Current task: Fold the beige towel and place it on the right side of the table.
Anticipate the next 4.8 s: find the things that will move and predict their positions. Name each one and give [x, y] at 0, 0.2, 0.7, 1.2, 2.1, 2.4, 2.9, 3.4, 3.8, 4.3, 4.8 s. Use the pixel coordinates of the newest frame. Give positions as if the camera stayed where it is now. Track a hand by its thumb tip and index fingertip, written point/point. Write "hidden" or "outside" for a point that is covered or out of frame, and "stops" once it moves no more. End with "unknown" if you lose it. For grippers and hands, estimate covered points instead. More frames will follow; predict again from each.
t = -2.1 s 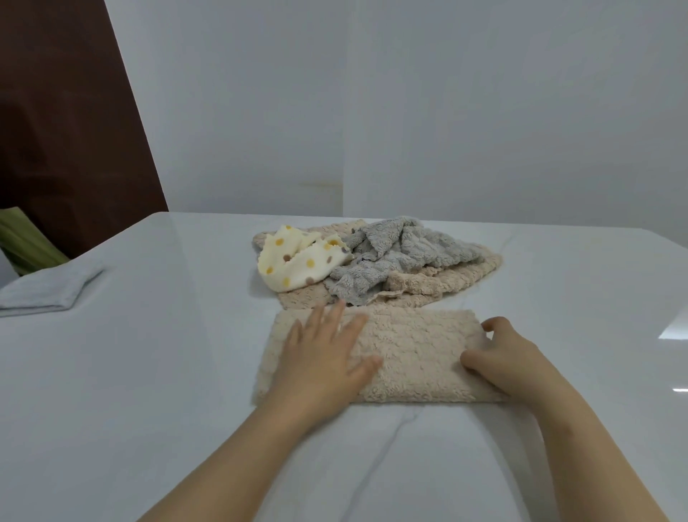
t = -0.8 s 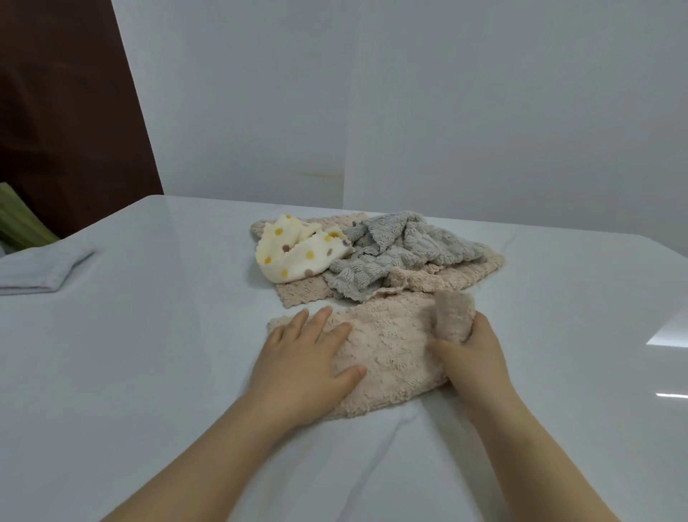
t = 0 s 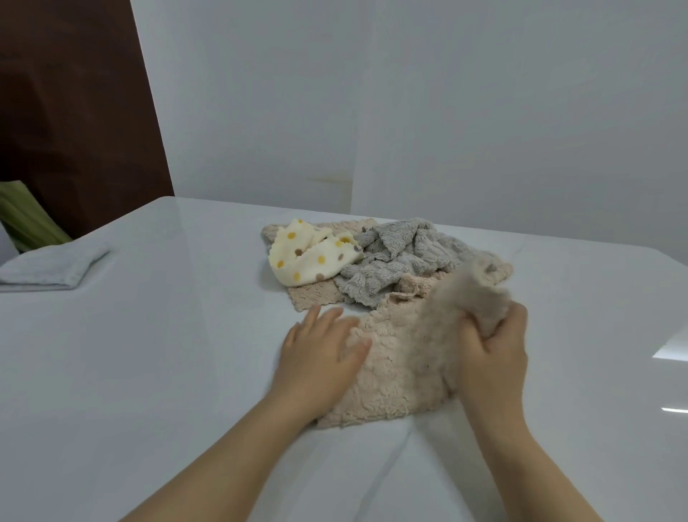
beige checker-textured towel: [396, 361] [366, 361] [358, 347] [367, 360] [365, 360] [362, 347] [357, 345] [378, 332] [462, 307] [647, 334] outside
left hand: [366, 331]/[362, 306] [331, 285]/[343, 286] [322, 326]/[333, 313] [357, 324]/[352, 298] [358, 350]/[311, 334] [342, 335]/[319, 309] [349, 337]/[342, 312] [365, 313]/[361, 277] [459, 280]/[454, 250] [664, 315]/[665, 286] outside
right hand: [467, 307]/[479, 308] [390, 346]/[380, 304] [365, 367]/[345, 329] [382, 352]/[368, 308] [388, 349]/[411, 358] [387, 344]/[406, 343] [391, 340]/[399, 301] [417, 319]/[418, 291] [513, 297]/[512, 269] outside outside

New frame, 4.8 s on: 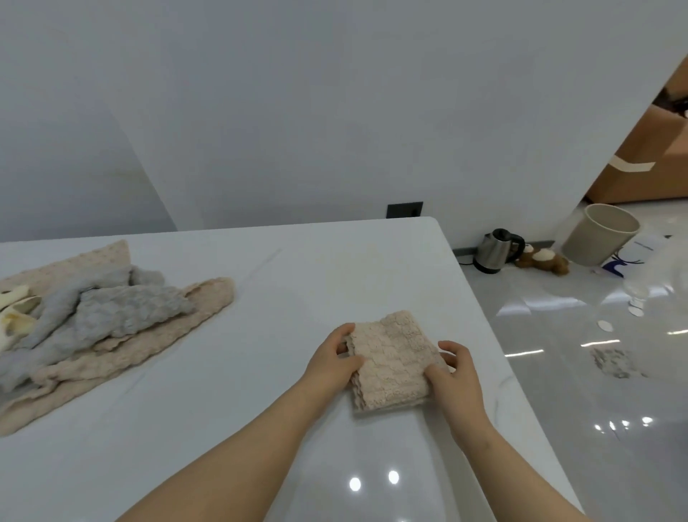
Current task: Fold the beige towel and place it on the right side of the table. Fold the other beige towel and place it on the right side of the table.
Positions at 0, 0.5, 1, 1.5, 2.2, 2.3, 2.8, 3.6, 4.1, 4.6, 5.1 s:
beige checker-textured towel: [393, 362] [448, 353] [441, 336] [441, 336] [441, 336] [441, 336] [441, 336] [441, 336] hidden hidden hidden
beige bubble-textured towel: [124, 354] [124, 354] [124, 354] [124, 354] [135, 347] [127, 350] [25, 433] outside outside outside outside
left hand: [361, 355]/[360, 324] [426, 355]/[423, 326] [323, 342]/[331, 326] [109, 380]/[126, 359] [8, 408]/[26, 396] outside/[24, 390] outside outside outside outside outside
right hand: [429, 366]/[435, 340] [479, 364]/[474, 343] [383, 356]/[380, 336] [174, 385]/[177, 363] [37, 402]/[42, 382] [31, 398]/[41, 384] outside outside outside outside outside/[3, 346]

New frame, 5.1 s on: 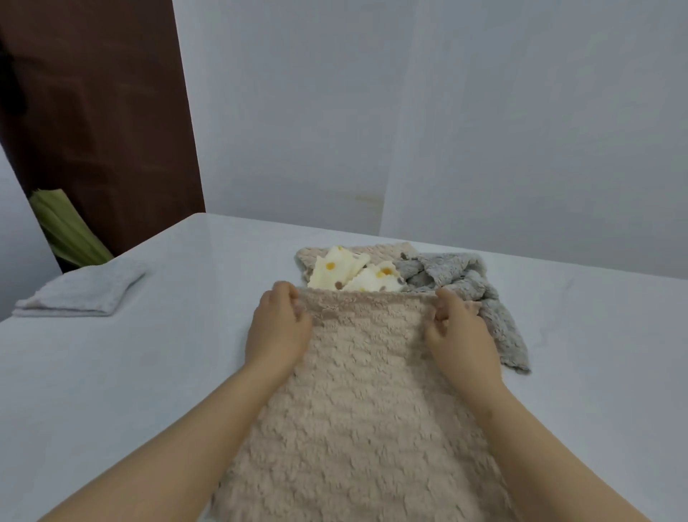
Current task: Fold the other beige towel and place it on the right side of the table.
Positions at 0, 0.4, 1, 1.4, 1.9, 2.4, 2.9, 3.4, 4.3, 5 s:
beige bubble-textured towel: [371, 409] [385, 415] [388, 406] [391, 392] [394, 473] [397, 437] [388, 425] [390, 430] [402, 428] [394, 410]
left hand: [300, 303]/[297, 296] [341, 389]/[345, 376] [285, 485]/[306, 466] [266, 396]/[277, 399] [276, 421]/[260, 444] [298, 341]/[294, 362] [297, 344]/[290, 354] [304, 361]/[306, 352] [313, 357]/[313, 355] [293, 322]/[296, 331]
right hand: [431, 313]/[434, 287] [442, 425]/[442, 428] [475, 502]/[449, 475] [510, 463]/[503, 431] [534, 476]/outside [520, 378]/[546, 405] [492, 379]/[504, 400] [479, 385]/[481, 383] [495, 384]/[495, 391] [499, 368]/[504, 371]

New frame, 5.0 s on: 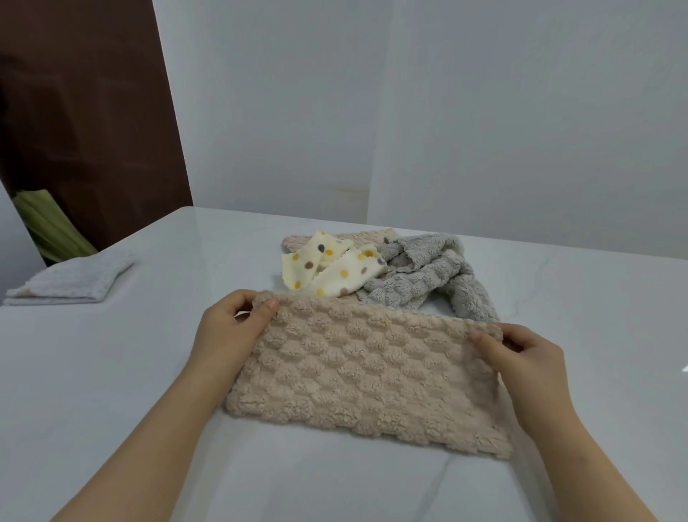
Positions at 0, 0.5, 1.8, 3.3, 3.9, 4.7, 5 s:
beige bubble-textured towel: [371, 371] [375, 353] [397, 374] [410, 380] [344, 376] stops
left hand: [275, 295]/[278, 303] [269, 276]/[264, 290] [370, 352]/[365, 310] [392, 380]/[375, 334] [297, 300]/[310, 297] [336, 361]/[332, 321] [332, 362]/[329, 328]
right hand: [467, 330]/[471, 332] [493, 312]/[503, 312] [462, 356]/[490, 343] [475, 329]/[476, 334] [330, 330]/[330, 351] [352, 369]/[351, 328] [357, 369]/[361, 337]

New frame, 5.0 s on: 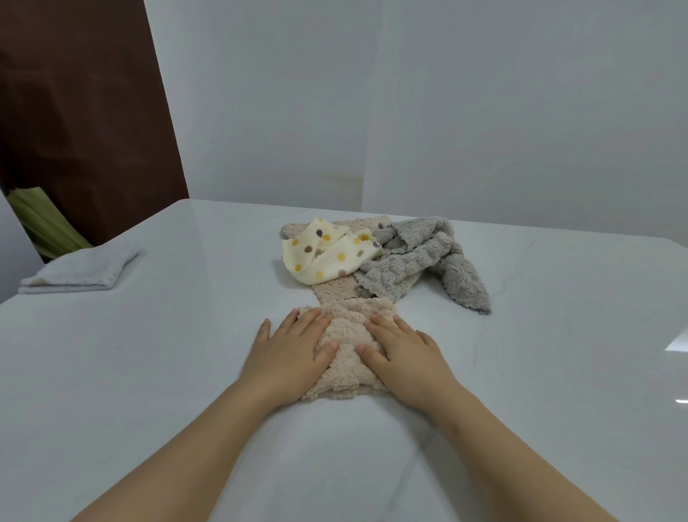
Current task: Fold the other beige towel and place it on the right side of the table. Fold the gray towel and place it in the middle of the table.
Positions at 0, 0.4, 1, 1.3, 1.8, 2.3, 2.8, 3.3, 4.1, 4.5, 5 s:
beige bubble-textured towel: [348, 349] [353, 342] [346, 342] [349, 342] [344, 350] [338, 341] [407, 298] [552, 260] [553, 239] stops
left hand: [334, 335]/[330, 305] [335, 340]/[296, 329] [322, 353]/[299, 338] [311, 356]/[332, 345] [329, 368]/[321, 349] [315, 332]/[316, 298] [389, 279]/[391, 245] [551, 240]/[541, 224] [552, 239]/[537, 218] [551, 236]/[538, 227] [503, 237]/[496, 233]
right hand: [357, 340]/[360, 313] [389, 338]/[403, 348] [372, 369]/[383, 341] [383, 370]/[390, 309] [380, 348]/[375, 357] [374, 350]/[368, 338] [462, 316]/[448, 294] [610, 259]/[600, 242] [595, 235]/[590, 223] [593, 241]/[588, 235] [550, 250]/[533, 246]

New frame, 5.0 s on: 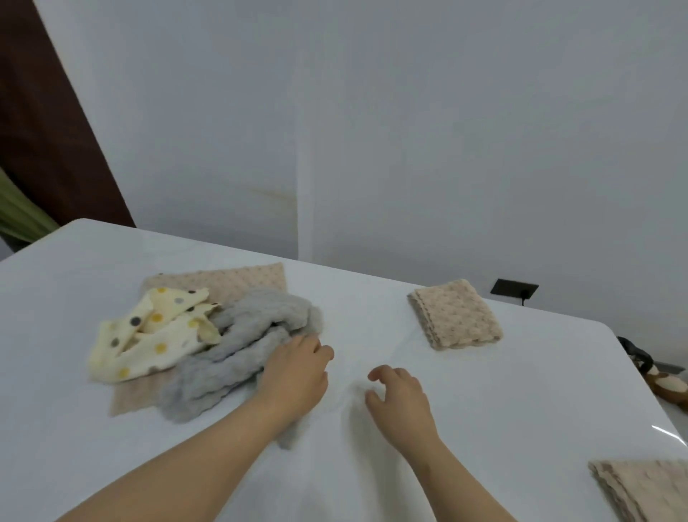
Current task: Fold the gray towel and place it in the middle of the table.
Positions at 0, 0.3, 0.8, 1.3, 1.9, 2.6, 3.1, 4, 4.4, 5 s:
gray textured towel: [237, 366] [237, 366] [237, 366] [237, 366] [226, 406] [159, 482] [146, 476] outside outside outside
left hand: [325, 355]/[332, 339] [194, 393]/[215, 386] [147, 407]/[153, 390] [122, 467]/[134, 418] [127, 444]/[147, 418] [97, 479]/[114, 476] [65, 482]/[59, 498] [44, 480]/[81, 461] [64, 491]/[69, 484] [92, 489]/[110, 434]
right hand: [372, 382]/[369, 364] [250, 405]/[256, 377] [226, 397]/[254, 370] [174, 471]/[174, 480] [211, 478]/[226, 444] outside [158, 516]/[148, 521] outside outside/[137, 517] outside/[186, 491]

